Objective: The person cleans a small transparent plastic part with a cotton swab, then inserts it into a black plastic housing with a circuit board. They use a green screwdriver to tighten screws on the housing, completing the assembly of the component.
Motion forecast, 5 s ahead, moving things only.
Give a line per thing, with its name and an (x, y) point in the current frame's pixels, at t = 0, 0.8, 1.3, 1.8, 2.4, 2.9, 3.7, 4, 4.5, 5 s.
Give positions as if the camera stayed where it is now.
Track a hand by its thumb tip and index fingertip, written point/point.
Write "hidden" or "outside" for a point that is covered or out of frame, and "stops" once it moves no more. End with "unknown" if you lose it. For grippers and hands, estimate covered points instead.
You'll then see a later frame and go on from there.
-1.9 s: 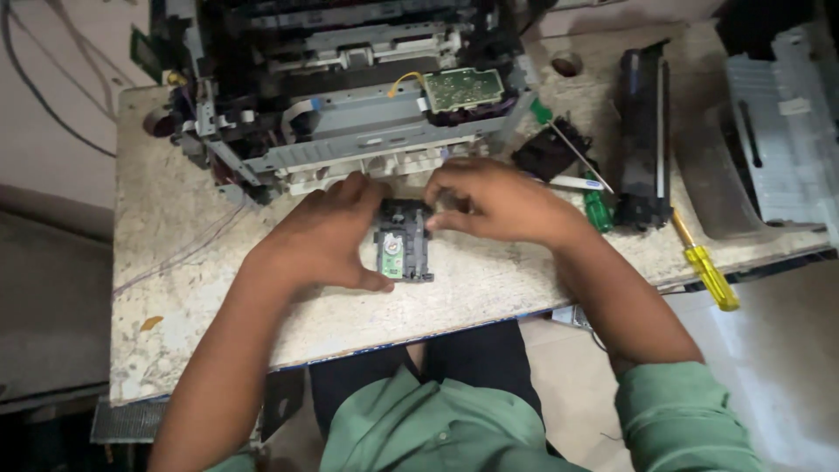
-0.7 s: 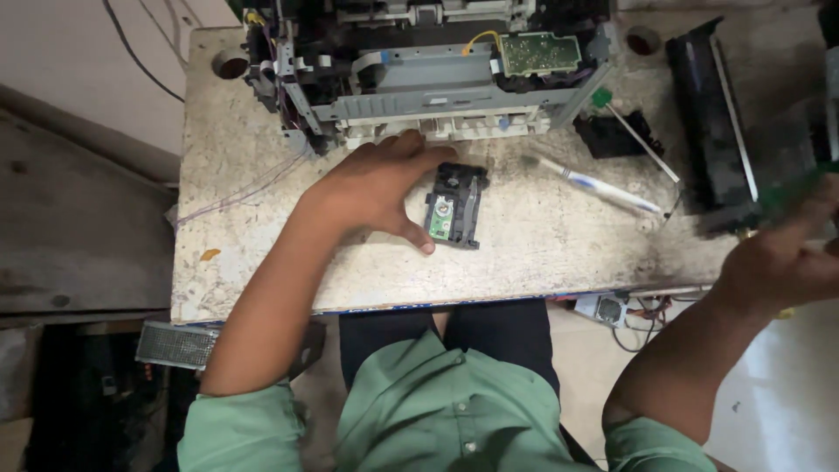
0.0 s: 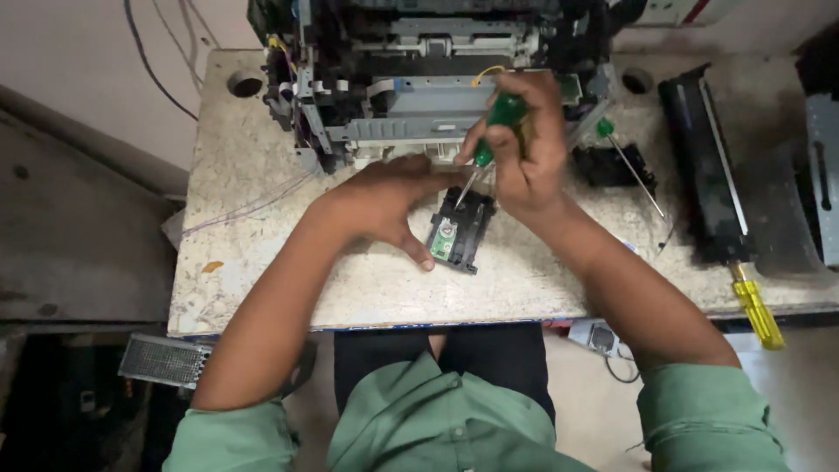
large green-handled screwdriver: (486, 151) (472, 163) (465, 169) (452, 165) (461, 169) (447, 200) (454, 166) (443, 199) (450, 170) (470, 169)
left hand: (422, 274)/(467, 181) (416, 274)/(451, 182) (419, 273)/(453, 182) (424, 270)/(440, 190) (423, 270)/(453, 179) (428, 268)/(433, 194) (426, 266)/(442, 180) (424, 272)/(424, 212) (428, 268)/(439, 188) (417, 273)/(452, 180)
right hand: (492, 129)/(500, 78) (479, 154)/(477, 103) (451, 151)/(467, 106) (444, 136)/(440, 102) (475, 130)/(474, 120) (491, 119)/(471, 170) (466, 110)/(446, 129) (445, 114)/(441, 162) (475, 119)/(450, 146) (501, 101)/(484, 135)

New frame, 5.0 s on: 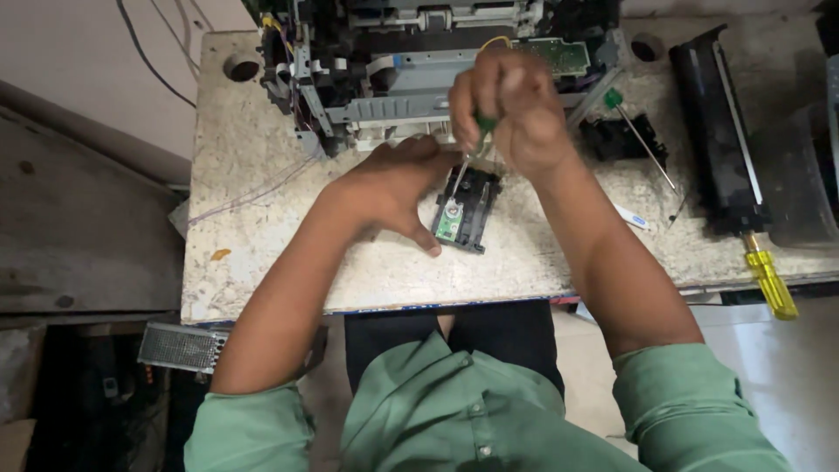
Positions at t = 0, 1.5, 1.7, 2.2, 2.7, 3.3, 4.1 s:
black plastic housing with circuit board: (465, 208) (445, 170) (443, 166) (443, 171) (444, 176) stops
large green-handled screwdriver: (475, 147) (506, 214) (503, 212) (507, 212) (511, 215) (509, 218) (520, 205)
left hand: (424, 255)/(456, 160) (418, 183)/(471, 117) (428, 152)/(475, 112) (434, 168)/(473, 119) (433, 179)/(477, 140) (436, 199)/(473, 168) (439, 197)/(470, 165)
right hand: (505, 74)/(488, 111) (516, 234)/(505, 201) (511, 232)/(501, 199) (517, 228)/(505, 201) (521, 231)/(508, 205) (528, 219)/(496, 211) (524, 228)/(512, 198)

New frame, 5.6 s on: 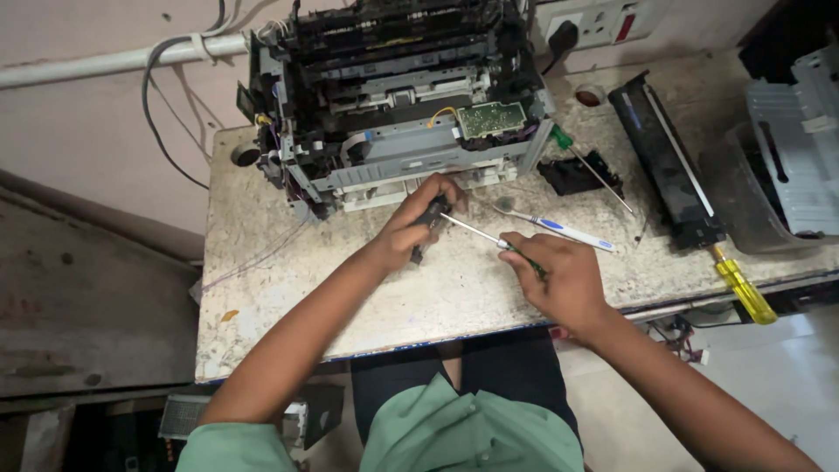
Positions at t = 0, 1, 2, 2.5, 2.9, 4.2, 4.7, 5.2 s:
black plastic housing with circuit board: (430, 224) (419, 216) (420, 216) (431, 227) (432, 221) (441, 228) (447, 244) (452, 251)
large green-handled screwdriver: (502, 244) (486, 255) (487, 255) (484, 266) (498, 258) (531, 192) (510, 163) (484, 184)
left hand: (430, 234)/(453, 202) (407, 215)/(434, 184) (412, 219)/(434, 188) (432, 235)/(449, 211) (432, 227)/(448, 193) (437, 211)/(478, 180) (446, 245)/(443, 205) (425, 280)/(446, 227)
right hand: (508, 258)/(507, 239) (492, 275)/(483, 241) (494, 273)/(486, 249) (502, 288)/(490, 258) (499, 281)/(498, 243) (547, 215)/(542, 177) (509, 142)/(554, 94) (476, 184)/(497, 126)

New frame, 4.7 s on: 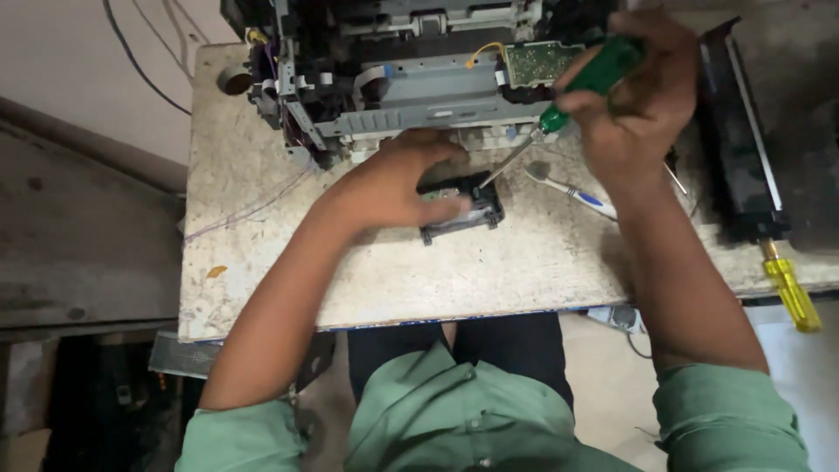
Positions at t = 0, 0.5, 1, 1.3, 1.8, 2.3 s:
large green-handled screwdriver: (551, 122) (520, 147) (512, 151) (506, 155) (488, 145) (490, 138)
left hand: (461, 209)/(462, 163) (433, 245)/(462, 188) (434, 243)/(466, 185) (435, 244)/(466, 183) (438, 242)/(461, 195) (437, 241)/(461, 188)
right hand: (554, 96)/(622, 37) (509, 145)/(549, 74) (494, 152)/(525, 87) (489, 153)/(521, 84) (520, 76)/(505, 81) (502, 97)/(486, 88)

